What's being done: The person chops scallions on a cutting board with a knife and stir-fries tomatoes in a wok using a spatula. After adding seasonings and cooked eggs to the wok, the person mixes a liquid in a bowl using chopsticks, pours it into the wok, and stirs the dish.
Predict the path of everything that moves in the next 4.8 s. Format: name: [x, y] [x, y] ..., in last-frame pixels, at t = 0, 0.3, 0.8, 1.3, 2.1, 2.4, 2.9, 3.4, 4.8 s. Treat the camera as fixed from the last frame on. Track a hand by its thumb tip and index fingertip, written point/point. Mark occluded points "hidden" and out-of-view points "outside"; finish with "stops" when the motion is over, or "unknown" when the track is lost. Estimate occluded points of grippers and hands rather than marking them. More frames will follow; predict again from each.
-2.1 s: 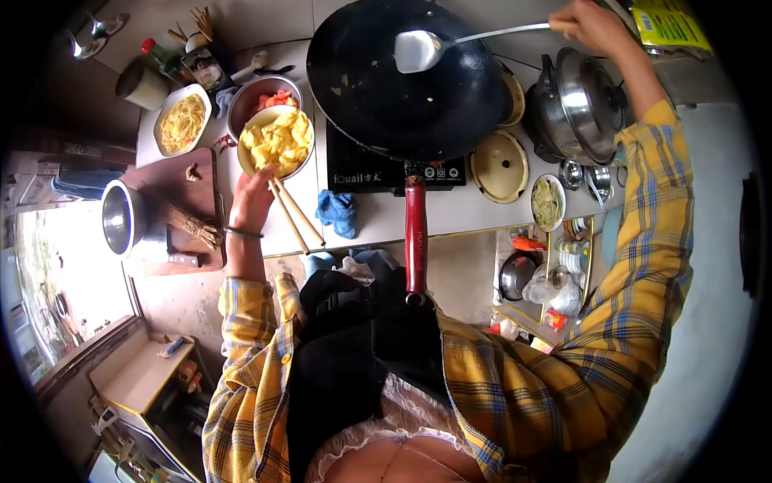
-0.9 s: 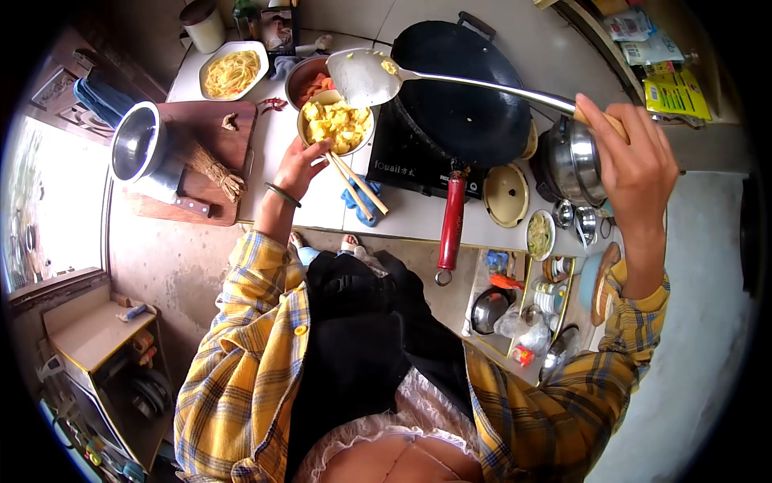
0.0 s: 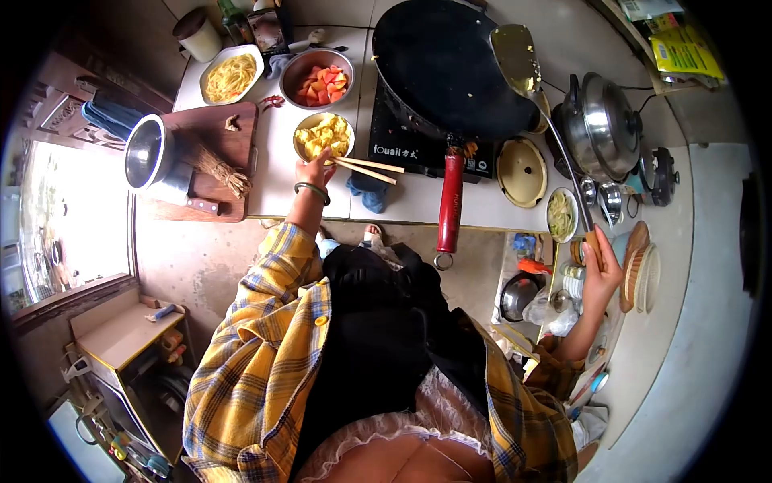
metal spatula with wooden handle: [552, 127] [574, 145] [576, 168] [560, 152] [569, 150] [574, 145] [595, 120] [571, 108] [446, 137]
wide-rimmed steel basin: [151, 153] [151, 153] [151, 153] [151, 153] [151, 153] [151, 153] [151, 153] [151, 153] [167, 349]
left hand: [330, 148]/[319, 148] [332, 160]/[321, 162] [286, 199]/[282, 204] [272, 212]/[268, 215] [268, 204]/[266, 206] [265, 202]/[263, 203] [262, 198]/[260, 199] [235, 199]/[235, 194] [185, 368]/[187, 365]
right hand: [587, 247]/[596, 229] [598, 253]/[606, 237] [591, 230]/[599, 220] [579, 193]/[581, 183] [584, 197]/[589, 188] [591, 196]/[596, 187] [620, 193]/[627, 181] [615, 193]/[624, 173] [230, 356]/[218, 354]

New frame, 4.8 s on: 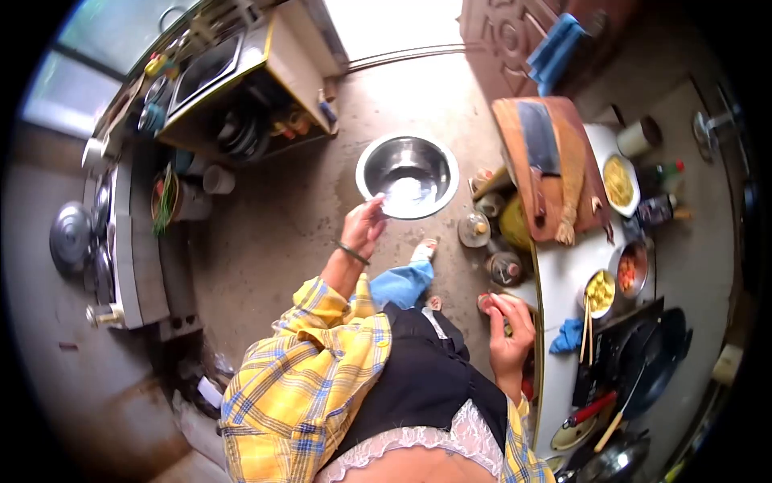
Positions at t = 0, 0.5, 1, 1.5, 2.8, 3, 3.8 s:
wide-rimmed steel basin: [407, 176] [217, 142] [235, 41] [244, 33] stops
green scallion: hidden hidden hidden hidden [136, 148] [157, 125] [398, 99]
left hand: [377, 199]/[380, 200] [203, 169]/[220, 167] [185, 143]/[187, 145] [152, 188]/[154, 190] [136, 153]/[141, 150] [155, 131]/[163, 128] [381, 123]/[389, 126]
right hand: [495, 309]/[496, 297] [257, 139]/[266, 143] [252, 40]/[257, 43] [259, 33]/[266, 38] [198, 187]/[202, 190] [198, 209]/[203, 210] [452, 207]/[462, 208]

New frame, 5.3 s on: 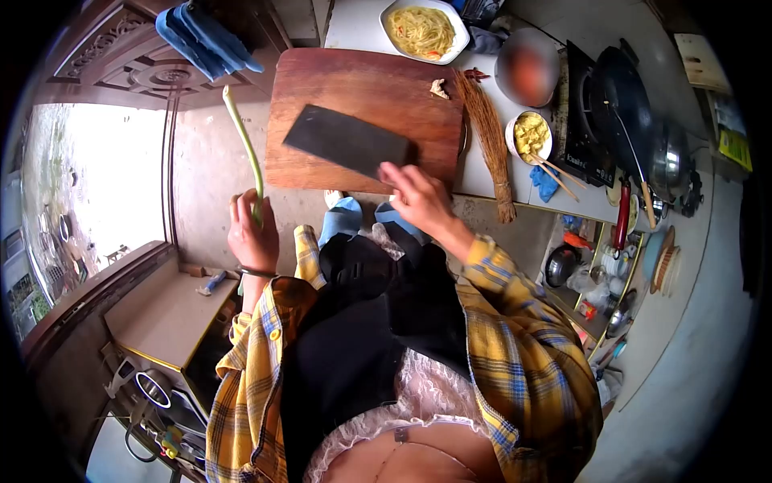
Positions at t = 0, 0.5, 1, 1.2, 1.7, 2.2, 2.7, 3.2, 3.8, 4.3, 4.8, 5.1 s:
cleaver with wooden handle: [352, 144] [403, 167] [381, 157] [381, 156] [486, 144] [461, 163] [412, 157] [406, 149] [478, 141] [449, 145] [437, 147] [437, 143]
green scallion: [251, 155] [368, 140] [367, 138] [375, 136] [427, 109] [407, 139] [393, 134] [401, 127] [410, 120] [416, 134] stops
left hand: [264, 199]/[256, 193] [361, 157]/[347, 141] [345, 161]/[342, 154] [343, 161]/[339, 156] [422, 108]/[417, 102] [403, 155]/[400, 124] [382, 158]/[378, 140] [385, 152]/[387, 146] [401, 95]/[400, 96] [416, 148]/[414, 126] [412, 148]/[409, 130] [410, 147]/[409, 131]
right hand: [400, 189]/[389, 163] [439, 212]/[446, 215] [416, 198]/[421, 197] [417, 197]/[421, 195] [488, 207]/[489, 203] [476, 204]/[478, 197] [444, 193]/[446, 190] [438, 187]/[445, 190] [487, 193]/[490, 197] [463, 187]/[470, 194] stops

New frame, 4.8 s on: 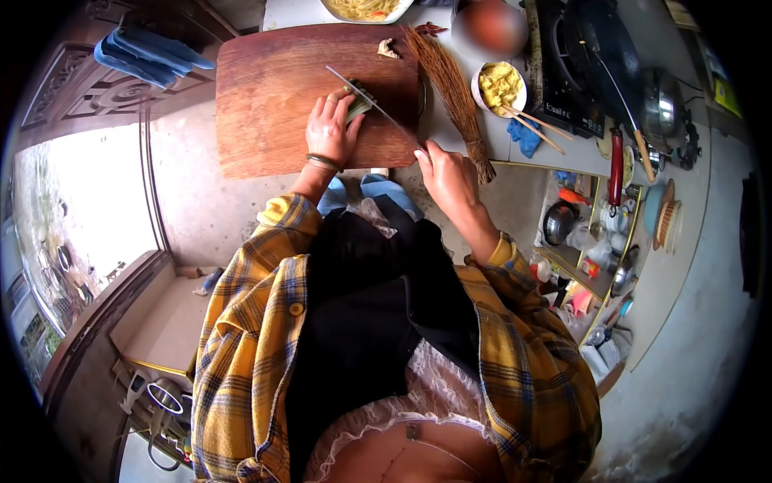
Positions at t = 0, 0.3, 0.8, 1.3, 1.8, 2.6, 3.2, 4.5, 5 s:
cleaver with wooden handle: [378, 110] [377, 106] [364, 105] [360, 114] [360, 117] [351, 126] [357, 130] [345, 136] [339, 127]
left hand: [361, 116]/[354, 97] [359, 115]/[354, 98] [360, 117]/[353, 101] [352, 126]/[346, 118] [347, 131]/[340, 124] [342, 134]/[336, 125] [339, 135]/[335, 129] [334, 137]/[330, 130] [329, 157]/[320, 156]
right hand: [420, 152]/[428, 152] [420, 154]/[426, 154] [409, 147]/[416, 145] [407, 153]/[413, 154] [405, 156]/[413, 159] [394, 158]/[403, 162] [400, 163]/[408, 166] [390, 170]/[399, 174] [393, 186]/[392, 161]

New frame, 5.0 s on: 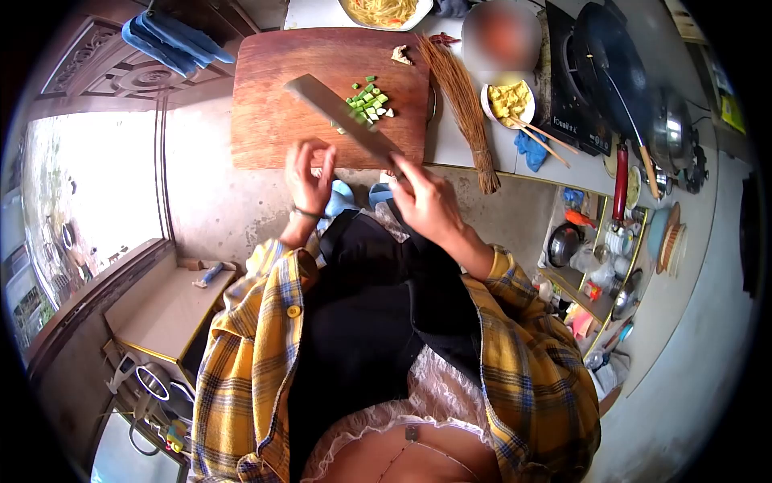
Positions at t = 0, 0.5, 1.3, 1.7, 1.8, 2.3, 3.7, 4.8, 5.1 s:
deep steel bowl: [501, 37] [501, 37] [501, 37] [501, 37] [501, 37] [501, 37] [602, 44] [647, 89] [518, 105]
cleaver with wooden handle: [347, 121] [316, 161] [340, 117] [594, 52] [637, 70] [600, 70] [317, 103] stops
green scallion: [367, 104] [367, 104] [350, 105] [607, 37] [641, 55] hidden hidden hidden hidden
left hand: [336, 152]/[328, 151] [340, 207]/[342, 198] [370, 171]/[369, 178] [581, 109]/[560, 102] [626, 101]/[609, 99] [589, 93]/[580, 96] [405, 150]/[399, 145] [459, 187]/[454, 178] [487, 132]/[490, 128]
right hand: [396, 184]/[397, 159] [388, 103]/[388, 85] [336, 117]/[346, 89] [610, 47]/[622, 37] [644, 55]/[648, 50] [664, 162]/[670, 149] [617, 51]/[619, 50] [653, 120]/[651, 122] [533, 167]/[535, 160]

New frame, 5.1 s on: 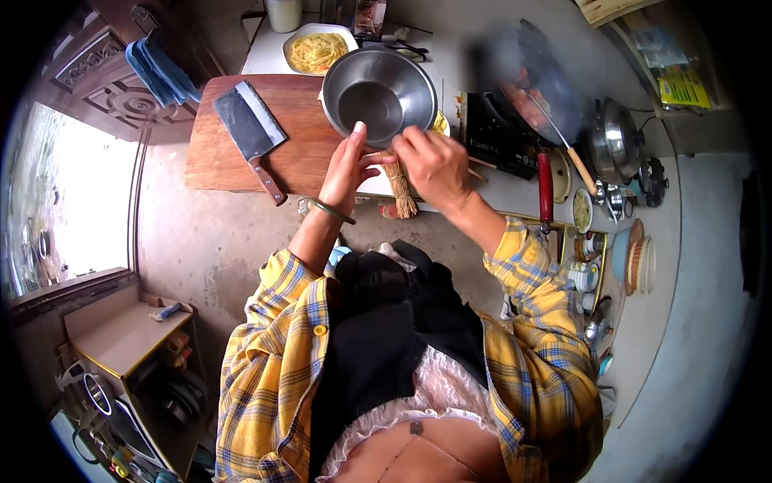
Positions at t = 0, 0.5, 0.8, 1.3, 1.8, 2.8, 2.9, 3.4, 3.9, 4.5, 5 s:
metal spatula with wooden handle: [557, 133] [554, 129] [572, 119] [596, 108] [601, 123] [586, 103] [607, 127] [604, 121] [578, 96] [597, 120] [576, 105]
deep steel bowl: [378, 98] [292, 106] stops
left hand: [357, 127]/[374, 133] [301, 128]/[317, 134] [318, 139]/[330, 152] [343, 199]/[349, 204] [377, 234]/[371, 233] [375, 243]/[368, 244] [369, 246]/[363, 247] [376, 240]/[370, 241] [374, 240]/[368, 240] [382, 240]/[375, 240] [380, 238]/[373, 238]
right hand: [405, 153]/[406, 146] [585, 167]/[596, 157] [602, 150]/[606, 146] [642, 129]/[656, 133] [644, 134]/[656, 137] [631, 129]/[632, 128] [647, 138]/[649, 135] [650, 144]/[648, 132] [618, 119]/[617, 116] [639, 139]/[641, 132] [618, 126]/[619, 125]

